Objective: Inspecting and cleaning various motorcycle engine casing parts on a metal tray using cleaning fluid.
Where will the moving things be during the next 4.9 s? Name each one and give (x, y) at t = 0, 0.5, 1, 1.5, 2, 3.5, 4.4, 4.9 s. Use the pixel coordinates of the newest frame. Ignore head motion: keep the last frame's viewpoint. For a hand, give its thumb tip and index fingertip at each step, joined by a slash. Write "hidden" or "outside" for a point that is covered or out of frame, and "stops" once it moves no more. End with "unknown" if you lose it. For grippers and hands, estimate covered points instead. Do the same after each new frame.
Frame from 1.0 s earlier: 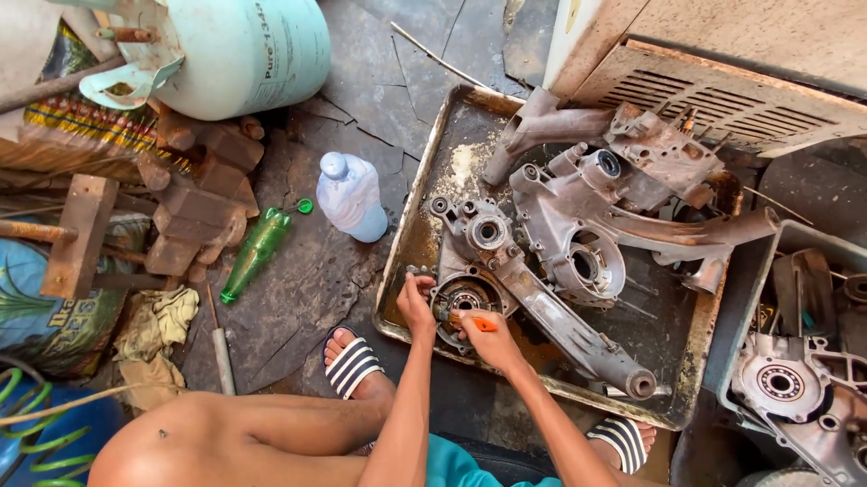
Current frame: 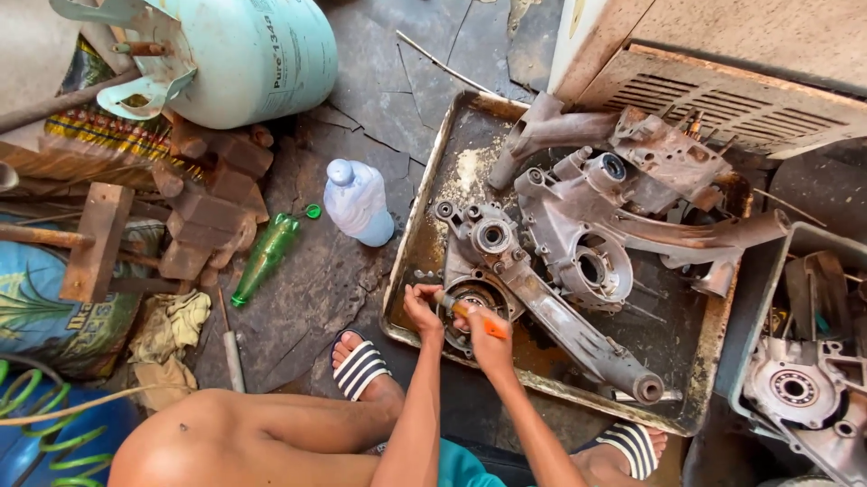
orange-handled cleaning brush: (477, 318) (493, 315) (474, 325) (490, 308) (492, 303) (516, 306) (529, 317) (529, 316)
right hand: (470, 310)/(458, 303) (488, 306)/(470, 306) (467, 320)/(453, 320) (483, 299)/(470, 297) (489, 291)/(473, 301) (508, 300)/(498, 299) (520, 311)/(505, 316) (522, 314)/(512, 336)

